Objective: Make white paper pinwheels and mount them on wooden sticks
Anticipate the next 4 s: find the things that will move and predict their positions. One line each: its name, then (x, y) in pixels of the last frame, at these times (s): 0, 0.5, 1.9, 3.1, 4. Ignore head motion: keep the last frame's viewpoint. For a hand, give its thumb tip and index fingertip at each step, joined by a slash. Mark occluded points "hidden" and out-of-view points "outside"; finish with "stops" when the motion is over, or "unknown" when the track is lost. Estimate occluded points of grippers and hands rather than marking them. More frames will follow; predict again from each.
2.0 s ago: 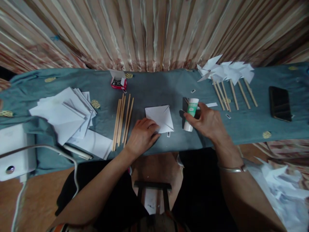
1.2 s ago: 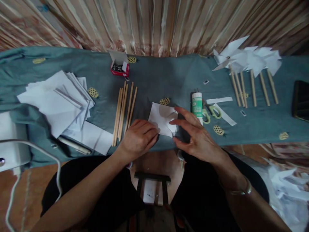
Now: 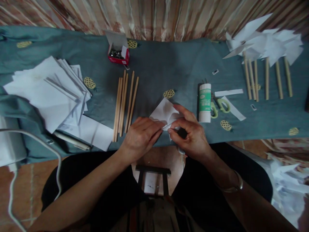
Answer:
left hand: (162, 130)/(164, 126) (161, 129)/(163, 127) (161, 128)/(163, 125) (159, 129)/(161, 126) (158, 137)/(162, 135)
right hand: (171, 129)/(170, 131) (171, 129)/(167, 126) (172, 128)/(163, 123) (178, 129)/(172, 121) (179, 137)/(173, 127)

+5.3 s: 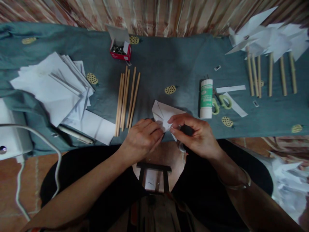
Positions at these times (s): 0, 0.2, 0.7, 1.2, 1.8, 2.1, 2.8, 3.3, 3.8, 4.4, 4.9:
left hand: (163, 134)/(161, 135) (164, 134)/(165, 131) (164, 135)/(166, 132) (163, 134)/(167, 131) (164, 134)/(166, 132) (164, 134)/(166, 132) (165, 135)/(166, 133) (164, 136)/(166, 133) (164, 136)/(164, 134) (158, 123)/(159, 122) (164, 133)/(164, 128)
right hand: (172, 129)/(172, 130) (172, 127)/(170, 129) (170, 125)/(168, 127) (168, 124)/(167, 127) (167, 125)/(166, 126) (167, 125)/(164, 125) (168, 125)/(166, 127) (168, 126)/(163, 125) (167, 129)/(160, 126) (183, 121)/(175, 113) (181, 124)/(173, 118)

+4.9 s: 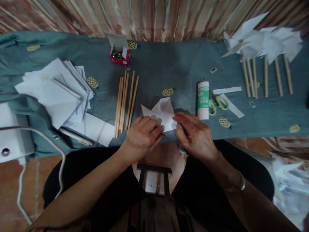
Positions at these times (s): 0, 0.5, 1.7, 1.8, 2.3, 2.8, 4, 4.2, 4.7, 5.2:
left hand: (163, 134)/(163, 129) (161, 131)/(160, 131) (162, 138)/(167, 133) (162, 138)/(167, 133) (162, 138)/(167, 133) (162, 137)/(166, 133) (157, 126)/(162, 123) (160, 130)/(165, 126) (158, 125)/(164, 120) (163, 131)/(165, 123)
right hand: (179, 125)/(171, 120) (177, 131)/(170, 122) (168, 124)/(165, 125) (168, 124)/(165, 125) (168, 124)/(166, 126) (167, 125)/(163, 124) (180, 126)/(172, 120) (181, 125)/(173, 117) (181, 124)/(173, 116) (179, 126)/(174, 121)

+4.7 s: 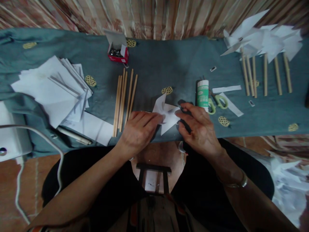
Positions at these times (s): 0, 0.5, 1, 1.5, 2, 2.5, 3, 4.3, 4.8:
white paper pinwheel sheet: (166, 115) (164, 116) (165, 116) (165, 117) (165, 121) (164, 121) (163, 122) stops
left hand: (157, 124)/(163, 119) (162, 130)/(164, 122) (157, 129)/(161, 127) (158, 130)/(162, 128) (160, 132)/(162, 131) (161, 133)/(162, 131) (162, 136)/(163, 132) stops
right hand: (180, 123)/(172, 115) (178, 125)/(173, 120) (179, 125)/(174, 119) (180, 127)/(176, 128) (177, 130)/(175, 131) (176, 133)/(174, 133) (169, 127)/(168, 128) (163, 126)/(164, 125) (164, 126)/(161, 124)

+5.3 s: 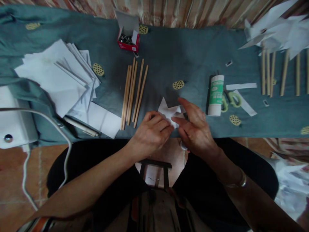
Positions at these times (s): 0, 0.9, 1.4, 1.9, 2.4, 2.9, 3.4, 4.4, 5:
left hand: (173, 132)/(173, 131) (172, 133)/(175, 129) (172, 134)/(176, 131) (172, 131)/(173, 128) (172, 132)/(174, 130) (172, 132)/(174, 131) (173, 133)/(175, 129) (167, 116)/(167, 117) (167, 116)/(169, 117)
right hand: (178, 123)/(169, 118) (186, 124)/(180, 118) (178, 123)/(175, 121) (176, 120)/(172, 120) (175, 121)/(173, 116) (175, 121)/(173, 120) (176, 122)/(171, 121) (178, 131)/(170, 121) (179, 129)/(171, 122)

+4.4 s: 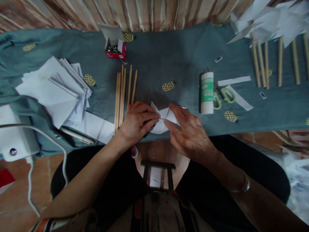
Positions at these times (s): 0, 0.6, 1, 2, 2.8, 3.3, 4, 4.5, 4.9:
wooden stick: (133, 95) (133, 95) (133, 95) (133, 95) (133, 95) (133, 95) (133, 95) (133, 95) (140, 101)
left hand: (158, 119)/(160, 119) (159, 119)/(161, 119) (162, 119)/(162, 120) (164, 118)/(161, 119) (165, 118)/(162, 119) (165, 119)/(162, 120) (151, 117)/(152, 109) (149, 123)/(148, 118) (155, 122)/(155, 119)
right hand: (172, 133)/(162, 123) (171, 131)/(163, 125) (171, 131)/(164, 127) (171, 131)/(164, 126) (171, 131)/(163, 123) (172, 130)/(163, 123) (168, 130)/(163, 126) (168, 124)/(162, 123) (167, 122)/(162, 121)

